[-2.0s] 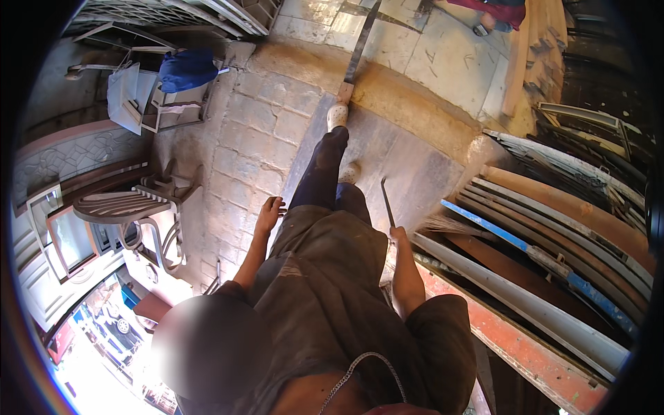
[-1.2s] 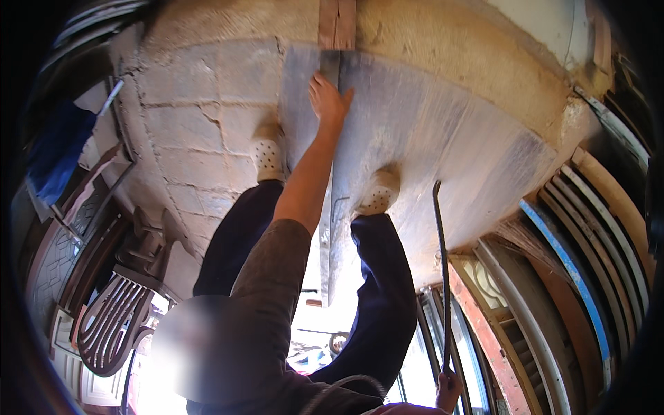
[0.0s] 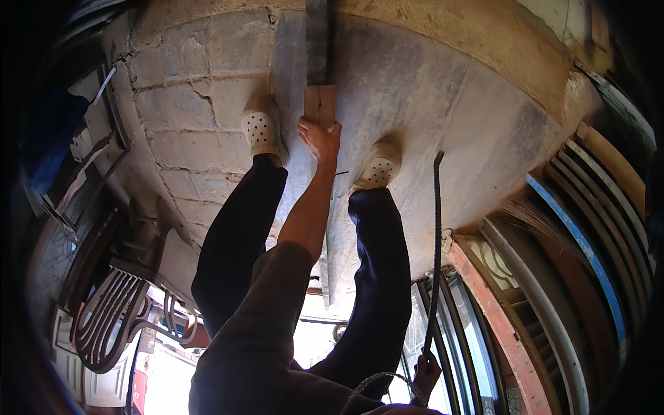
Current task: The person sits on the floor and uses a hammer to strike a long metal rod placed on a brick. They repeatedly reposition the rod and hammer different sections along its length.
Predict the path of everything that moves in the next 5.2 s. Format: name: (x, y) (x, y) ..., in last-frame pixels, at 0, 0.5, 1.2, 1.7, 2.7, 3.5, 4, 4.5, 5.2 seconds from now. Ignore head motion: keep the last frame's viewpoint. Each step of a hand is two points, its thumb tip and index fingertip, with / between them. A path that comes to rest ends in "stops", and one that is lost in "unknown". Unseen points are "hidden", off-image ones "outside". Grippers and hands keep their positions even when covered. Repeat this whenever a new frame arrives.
ribbed steel crowbar: (437, 259) (427, 261) (411, 264) (342, 268) (297, 189) (320, 163) (316, 154) (308, 156) (312, 168)
small brown wooden block: (320, 108) (323, 23) (315, 27) stops
left hand: (339, 126)/(303, 117) (340, 43)/(299, 37) (339, 53)/(282, 43) (358, 203)/(356, 181) (328, 92)/(328, 88) (307, 223)/(308, 214) (315, 228)/(315, 240) (308, 227)/(311, 237) (308, 225)/(320, 248)
right hand: (420, 356)/(422, 351) (401, 354)/(403, 349) (381, 371)/(384, 365) outside outside/(281, 392) (308, 287)/(319, 284) (294, 286)/(313, 280) (288, 287)/(307, 284) (306, 298)/(311, 295)

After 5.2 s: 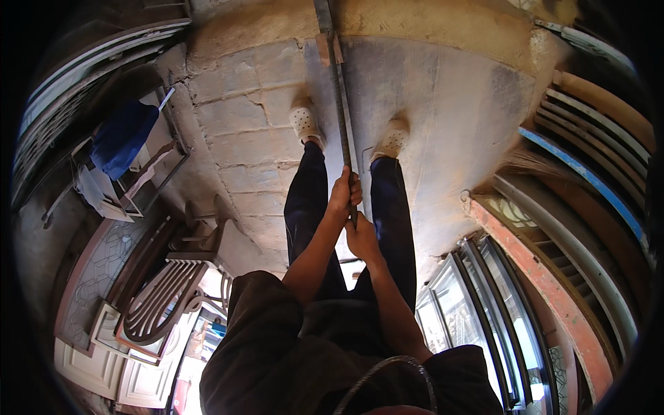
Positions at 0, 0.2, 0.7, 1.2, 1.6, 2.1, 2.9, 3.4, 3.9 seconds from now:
ribbed steel crowbar: (342, 130) (344, 127) (344, 117) (339, 123) (341, 115) (345, 113) (347, 114) (345, 111) (350, 107)
left hand: (344, 166)/(354, 182) (351, 165)/(361, 184) (350, 167)/(354, 175) (341, 168)/(347, 177) (344, 171)/(349, 178) (345, 171)/(350, 176) (349, 169)/(354, 173) (345, 168)/(351, 174) (355, 161)/(360, 166)
right hand: (349, 222)/(352, 223) (353, 216)/(362, 216) (343, 216)/(359, 204) (335, 214)/(349, 203) (343, 215)/(354, 205) (344, 211)/(350, 214) (349, 206)/(357, 196) (346, 198)/(350, 202) (358, 191)/(361, 187)

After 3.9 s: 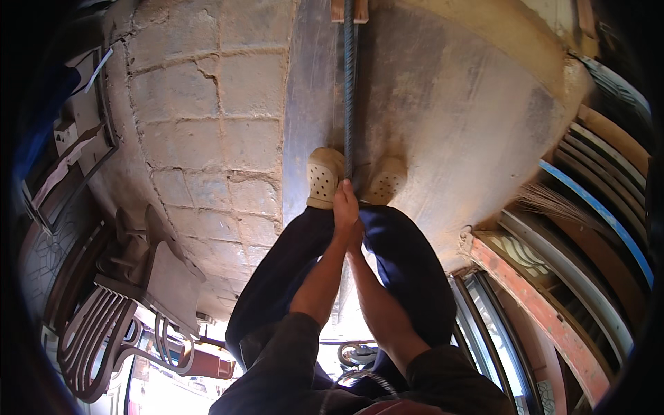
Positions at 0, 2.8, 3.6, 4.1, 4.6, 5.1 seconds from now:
ribbed steel crowbar: (350, 99) (596, 39) (565, 14) hidden hidden outside

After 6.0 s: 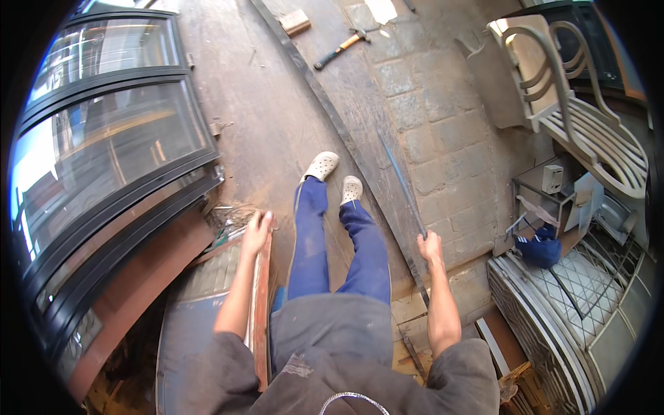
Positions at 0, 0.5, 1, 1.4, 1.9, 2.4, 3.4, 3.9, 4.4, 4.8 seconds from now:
ribbed steel crowbar: (403, 185) (390, 149) (383, 149) stops
long dark plank with tapered tip: (348, 140) (348, 140) (348, 140) (345, 136) (357, 146) (370, 171) (357, 162) (364, 175) (371, 172) (393, 139)
left hand: (270, 210)/(271, 214) (340, 134)/(346, 121) (341, 142)/(349, 130) (350, 140)/(360, 124) (352, 140)/(358, 123) (340, 136)/(350, 122) (335, 139)/(340, 123) (326, 101)/(313, 106) (328, 101)/(326, 105) (370, 81)/(364, 82)
right hand: (421, 231)/(426, 230) (408, 207)/(412, 206) (375, 196)/(386, 192) (380, 193)/(396, 192) (376, 190)/(392, 186) (370, 189)/(388, 186) (375, 194)/(387, 195) (372, 209)/(385, 204) (381, 216)/(392, 209) (416, 204)/(428, 198)

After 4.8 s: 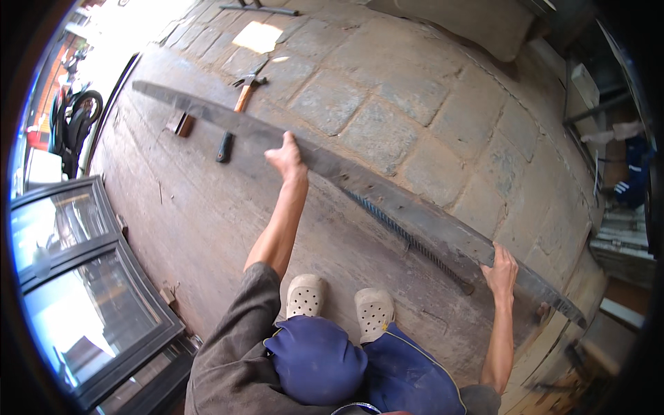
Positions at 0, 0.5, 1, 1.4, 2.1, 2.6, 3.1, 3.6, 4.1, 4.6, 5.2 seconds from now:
long dark plank with tapered tip: (379, 195) (414, 113) (486, 149) (486, 149) (435, 97) (333, 51) stops
left hand: (288, 132)/(285, 140) (336, 48)/(312, 49) (334, 198)/(341, 170) (260, 349)/(259, 302) (263, 310)/(251, 280) outside unknown
right hand: (484, 266)/(497, 245) (500, 188)/(512, 178) (469, 244)/(479, 237) (449, 269)/(448, 266) (528, 167)/(524, 168) outside unknown

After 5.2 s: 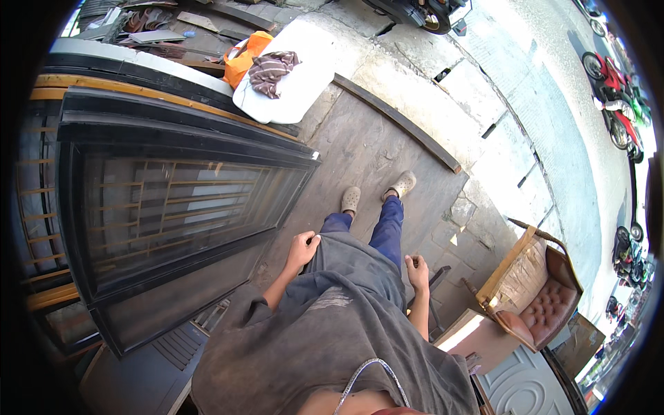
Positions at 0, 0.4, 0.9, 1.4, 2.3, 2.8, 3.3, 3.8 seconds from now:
long dark square-ended beam: (358, 91) (358, 91) (358, 91) (375, 92) (428, 90) (417, 145) (422, 196) (367, 262)
left hand: (318, 236)/(310, 241) (359, 165)/(361, 173) (380, 167)/(372, 158) (386, 177)/(377, 171) (377, 103)/(377, 117) (392, 128)/(393, 144) (411, 179)/(409, 191) (374, 238)/(374, 244)
right hand: (407, 257)/(411, 260) (442, 186)/(448, 188) (407, 132)/(416, 119) (413, 125)/(420, 119) (494, 182)/(502, 168) (488, 264)/(502, 247) (431, 348)/(456, 337) (327, 380)/(350, 385)

